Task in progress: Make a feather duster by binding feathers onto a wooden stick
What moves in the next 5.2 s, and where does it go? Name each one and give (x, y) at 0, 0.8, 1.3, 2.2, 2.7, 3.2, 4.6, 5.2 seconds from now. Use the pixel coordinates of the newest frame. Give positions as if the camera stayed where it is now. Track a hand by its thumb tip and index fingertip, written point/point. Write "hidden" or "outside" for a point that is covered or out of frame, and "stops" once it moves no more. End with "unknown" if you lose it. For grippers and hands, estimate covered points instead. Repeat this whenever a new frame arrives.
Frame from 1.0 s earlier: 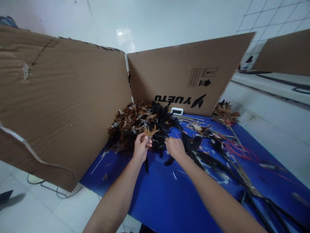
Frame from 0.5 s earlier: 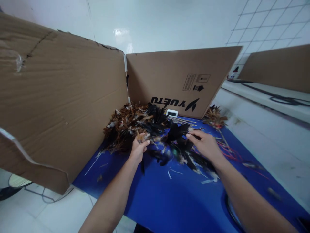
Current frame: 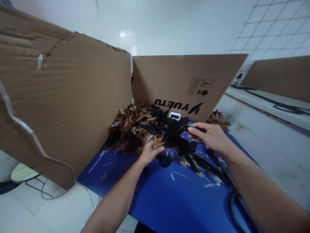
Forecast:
small brown feather tuft: (156, 142) (165, 149) (168, 152) (167, 153) (165, 153) (169, 156) (161, 146) (162, 147)
bunch of long black feathers: (176, 129) (176, 143) (180, 146) (181, 147) (183, 147) (183, 147) (193, 132) (175, 134)
left hand: (165, 147)/(163, 142) (172, 154)/(172, 159) (173, 158)/(175, 161) (171, 160)/(172, 163) (174, 157)/(170, 154) (175, 159)/(172, 165) (168, 148)/(167, 151) (172, 151)/(169, 150)
right hand: (187, 128)/(187, 131) (170, 152)/(173, 155) (174, 151)/(177, 156) (180, 149)/(184, 155) (180, 149)/(183, 156) (182, 149)/(186, 153) (194, 152)/(199, 149) (193, 153)/(193, 148)

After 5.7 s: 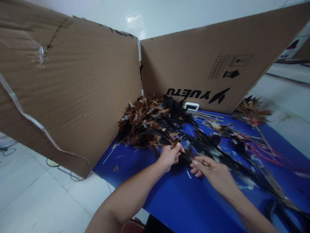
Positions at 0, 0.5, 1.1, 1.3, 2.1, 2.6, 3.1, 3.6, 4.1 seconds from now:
small brown feather tuft: (175, 143) (173, 141) (176, 143) (173, 140) (179, 137) (189, 138) (182, 125) (192, 124) (191, 144)
bunch of long black feathers: (183, 153) (181, 155) (182, 153) (178, 149) (181, 127) (188, 125) (186, 111) hidden hidden
left hand: (182, 142)/(183, 152) (182, 142)/(182, 152) (183, 143)/(182, 153) (181, 140)/(180, 149) (189, 140)/(186, 143) (202, 140)/(194, 145) (195, 128)/(191, 135) (203, 129)/(197, 133) (200, 149)/(192, 155)
right hand: (192, 161)/(193, 161) (196, 165)/(193, 162) (200, 161)/(198, 165) (201, 162)/(198, 163) (194, 162)/(195, 175) (204, 164)/(203, 174) (201, 164)/(193, 168) (193, 170)/(187, 175) (195, 158)/(192, 166)

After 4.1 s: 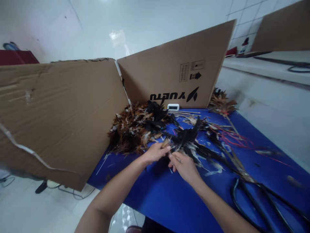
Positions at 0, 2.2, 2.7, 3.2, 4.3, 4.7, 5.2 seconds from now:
small brown feather tuft: (166, 144) (125, 138) hidden hidden hidden hidden hidden
thin red string: hidden hidden hidden hidden hidden (211, 132) (199, 160)
left hand: (171, 146)/(168, 152) (124, 144)/(123, 136) (147, 154)/(149, 149) (188, 166)/(187, 152) (182, 150)/(179, 142) (192, 154)/(195, 153) (201, 163)/(198, 168)
right hand: (170, 155)/(169, 162) (263, 145)/(260, 144) unknown

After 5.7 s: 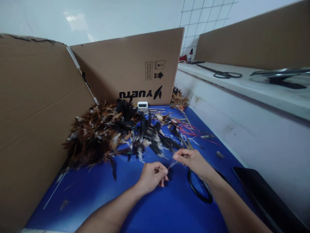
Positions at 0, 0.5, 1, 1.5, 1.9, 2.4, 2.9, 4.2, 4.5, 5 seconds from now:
thin red string: (171, 164) (192, 140) (203, 140) (193, 171) (188, 173) (187, 160) (183, 159) (179, 168) (181, 155) (179, 160)
black feather with pale base: hidden hidden hidden hidden hidden (163, 150) (168, 147) (176, 152) (160, 140) (138, 133)
pale plastic strip: (175, 162) (175, 162) (179, 160) (175, 174) stops
left hand: (169, 170)/(167, 175) (168, 171)/(170, 172) (175, 164)/(174, 164) (175, 155)/(178, 152) (177, 153)/(178, 154) (155, 151)/(152, 149) (152, 150)/(151, 152) (168, 166)/(165, 170) (159, 156)/(158, 161) (144, 146)/(144, 147)
right hand: (173, 156)/(175, 160) (199, 137)/(199, 141) (212, 133)/(209, 139) (189, 155)/(193, 161) (183, 161)/(188, 167) (187, 147)/(189, 154) (186, 145)/(188, 152) (172, 155)/(175, 161) (187, 143)/(186, 144) (179, 149)/(178, 147)

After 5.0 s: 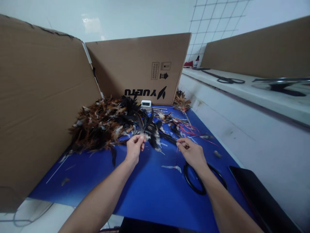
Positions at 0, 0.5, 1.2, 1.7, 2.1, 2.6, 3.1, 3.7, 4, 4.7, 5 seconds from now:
thin red string: (177, 154) hidden hidden (174, 161) (175, 163) (174, 163) hidden hidden hidden hidden hidden
black feather with pale base: (140, 124) (135, 122) (132, 120) (137, 121) (134, 122) (143, 126) (153, 131) (158, 132) (160, 135) stops
black feather with pale base: hidden hidden hidden (155, 135) (152, 137) (156, 131) (159, 126) (165, 127) (163, 134) (171, 128) (170, 130)
left hand: (145, 136)/(144, 138) (140, 134)/(141, 137) (136, 132)/(137, 134) (140, 134)/(141, 137) (140, 134)/(140, 136) (148, 139)/(148, 141) (157, 146)/(156, 147) stops
right hand: (178, 143)/(177, 142) (164, 147)/(161, 147) (164, 152)/(163, 156) (165, 149)/(165, 145) (165, 149)/(164, 146) (163, 147)/(163, 143) (157, 148)/(158, 147) (157, 148)/(157, 148) (157, 148)/(157, 148) (158, 145)/(157, 147) (158, 146)/(157, 148)

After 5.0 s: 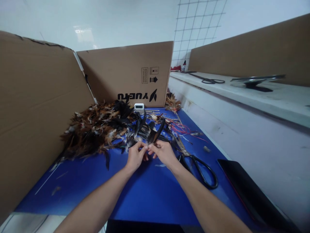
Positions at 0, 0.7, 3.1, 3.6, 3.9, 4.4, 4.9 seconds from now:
black feather with pale base: (152, 136) (149, 134) (127, 121) (126, 124) (124, 124) (120, 126) (122, 127)
black feather with pale base: (160, 129) (153, 131) (134, 118) (136, 128) (135, 127) (130, 127) (131, 124)
left hand: (149, 147)/(148, 150) (148, 147)/(147, 150) (132, 137)/(131, 138) (129, 140)/(127, 142) (127, 139)/(126, 141) stops

